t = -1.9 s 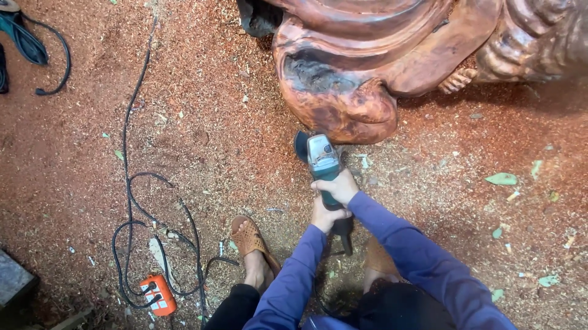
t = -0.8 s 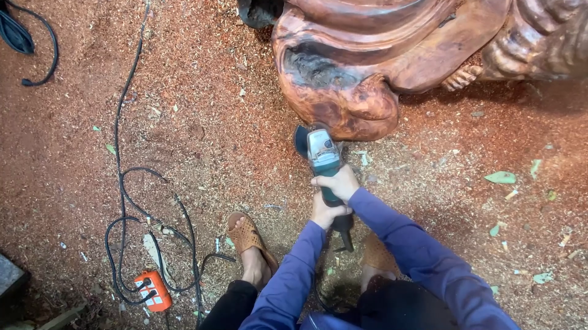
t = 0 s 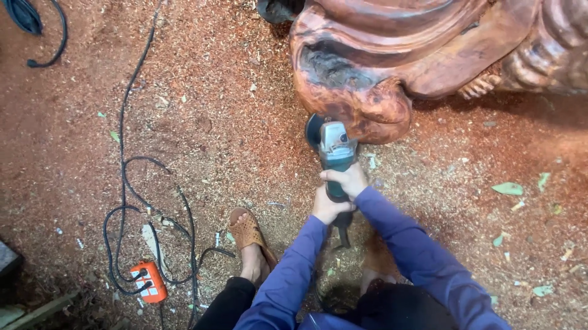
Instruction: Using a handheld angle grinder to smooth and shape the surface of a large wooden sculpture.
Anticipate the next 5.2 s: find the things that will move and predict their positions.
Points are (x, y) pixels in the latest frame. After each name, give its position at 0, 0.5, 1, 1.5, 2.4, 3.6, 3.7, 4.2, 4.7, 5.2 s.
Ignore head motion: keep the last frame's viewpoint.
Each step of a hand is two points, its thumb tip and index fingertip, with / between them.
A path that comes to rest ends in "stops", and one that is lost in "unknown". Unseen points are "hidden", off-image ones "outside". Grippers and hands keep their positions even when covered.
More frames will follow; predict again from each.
teal and silver angle grinder: (337, 158) (343, 155) (329, 157) (297, 139) (340, 148) (349, 140) (342, 138) (351, 134) stops
left hand: (356, 207)/(345, 191) (357, 201)/(344, 185) (348, 207)/(337, 189) (324, 203)/(310, 178) (336, 203)/(327, 184) (336, 197)/(331, 179) (338, 196)/(332, 179) (341, 192)/(335, 176) (342, 194)/(337, 174) (344, 191)/(339, 172)
right hand: (318, 175)/(326, 163) (322, 172)/(329, 156) (317, 177)/(324, 159) (290, 168)/(294, 145) (320, 159)/(328, 146) (327, 151)/(334, 143) (322, 152)/(329, 142) (327, 146)/(336, 137) (329, 148)/(339, 139) (329, 143)/(340, 134)

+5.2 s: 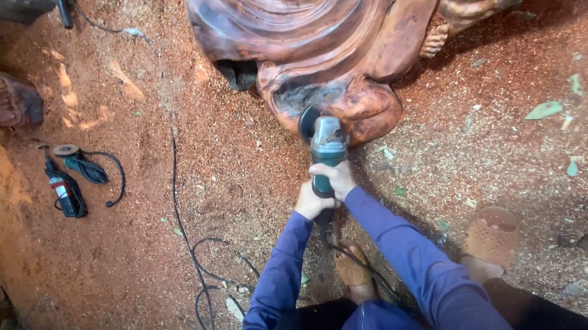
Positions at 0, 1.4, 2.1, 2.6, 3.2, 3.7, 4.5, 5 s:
right hand: (305, 168)/(315, 157) (312, 172)/(321, 162) (312, 175)/(319, 164) (316, 173)/(325, 162) (312, 178)/(321, 166) (305, 177)/(314, 162) (304, 174)/(309, 165) (308, 172)/(314, 160)

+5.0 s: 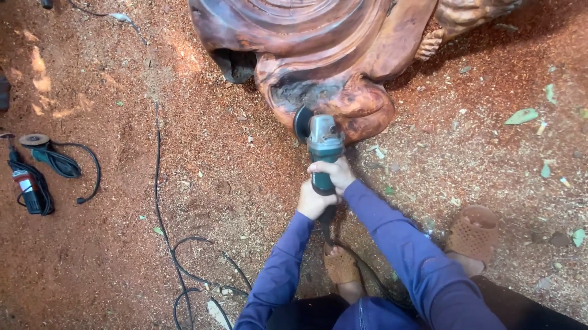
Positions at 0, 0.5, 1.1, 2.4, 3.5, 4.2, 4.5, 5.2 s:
teal and silver angle grinder: (325, 148) (328, 151) (331, 157) (341, 158) (348, 160) (356, 162) (333, 162) (380, 184)
left hand: (341, 199)/(330, 185) (342, 203)/(332, 189) (348, 207)/(339, 195) (355, 209)/(346, 195) (359, 211)/(351, 197) (356, 215)/(349, 198) (344, 210)/(334, 196) (403, 238)/(395, 221)
right hand: (306, 168)/(312, 156) (310, 173)/(316, 163) (314, 178)/(320, 167) (322, 176)/(330, 167) (326, 179)/(335, 166) (331, 177)/(339, 166) (312, 181)/(318, 166) (358, 210)/(368, 185)

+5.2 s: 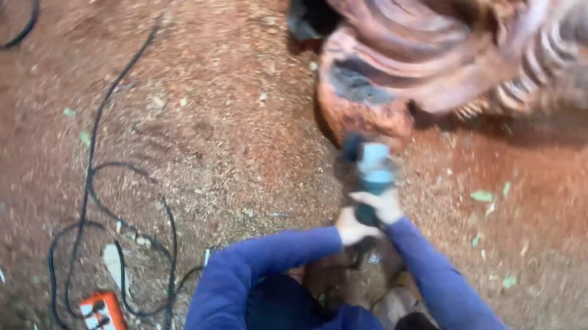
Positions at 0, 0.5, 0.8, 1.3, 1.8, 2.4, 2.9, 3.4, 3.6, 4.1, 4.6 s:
teal and silver angle grinder: (374, 178) (357, 160) (322, 154) (315, 167) (307, 150) (311, 156) (327, 132) (321, 149) (319, 152) (335, 130) (337, 151)
left hand: (377, 234)/(372, 217) (393, 212)/(381, 197) (357, 196)/(347, 184) (356, 205)/(347, 194) (347, 193)/(338, 181) (351, 195)/(344, 186) (361, 178)/(351, 167) (361, 190)/(351, 180) (360, 192)/(351, 182) (370, 176)/(359, 165) (376, 191)/(364, 182)
right hand: (350, 196)/(363, 175) (345, 189)/(355, 171) (311, 181)/(316, 163) (302, 193)/(313, 180) (296, 174)/(305, 164) (302, 179)/(311, 169) (312, 160)/(321, 148) (310, 177)/(316, 166) (308, 178)/(314, 167) (320, 159)/(324, 142) (325, 178)/(328, 164)

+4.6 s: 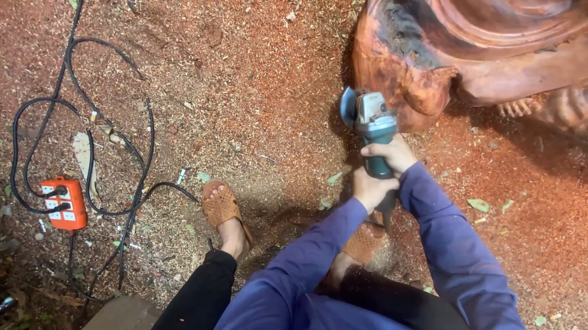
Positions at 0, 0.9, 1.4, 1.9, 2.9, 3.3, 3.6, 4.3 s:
teal and silver angle grinder: (377, 128) (383, 119) (370, 131) (370, 126) (358, 132) (385, 123) (379, 129) (378, 124)
left hand: (397, 185)/(385, 171) (388, 180)/(378, 163) (380, 190)/(370, 173) (379, 189)/(371, 170) (374, 193)/(367, 179) (380, 185)/(375, 167) (379, 190)/(374, 175) (373, 187)/(368, 170)
right hand: (357, 153)/(363, 140) (356, 142)/(368, 128) (345, 153)/(353, 142) (345, 148)/(357, 135) (338, 153)/(344, 148) (355, 139)/(366, 133) (354, 143)/(361, 141) (356, 140)/(365, 132)

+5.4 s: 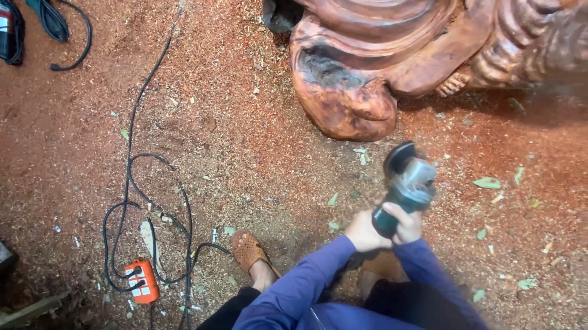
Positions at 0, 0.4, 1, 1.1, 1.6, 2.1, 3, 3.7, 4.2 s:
teal and silver angle grinder: (409, 194) (423, 195) (422, 198) (418, 195) (364, 142) (336, 113) (326, 132) (320, 128) (320, 123)
left hand: (392, 244)/(387, 221) (409, 242)/(401, 216) (407, 238)/(395, 213) (405, 234)/(393, 210) (384, 201)/(370, 177) (346, 172)/(340, 156) (361, 169)/(340, 151) (349, 169)/(338, 161) (352, 166)/(341, 158)
right hand: (377, 202)/(388, 187) (391, 208)/(401, 190) (396, 213)/(397, 193) (389, 212)/(391, 188) (328, 170)/(330, 144) (303, 140)/(308, 112) (311, 157)/(322, 142) (307, 144)/(315, 138) (309, 140)/(316, 135)

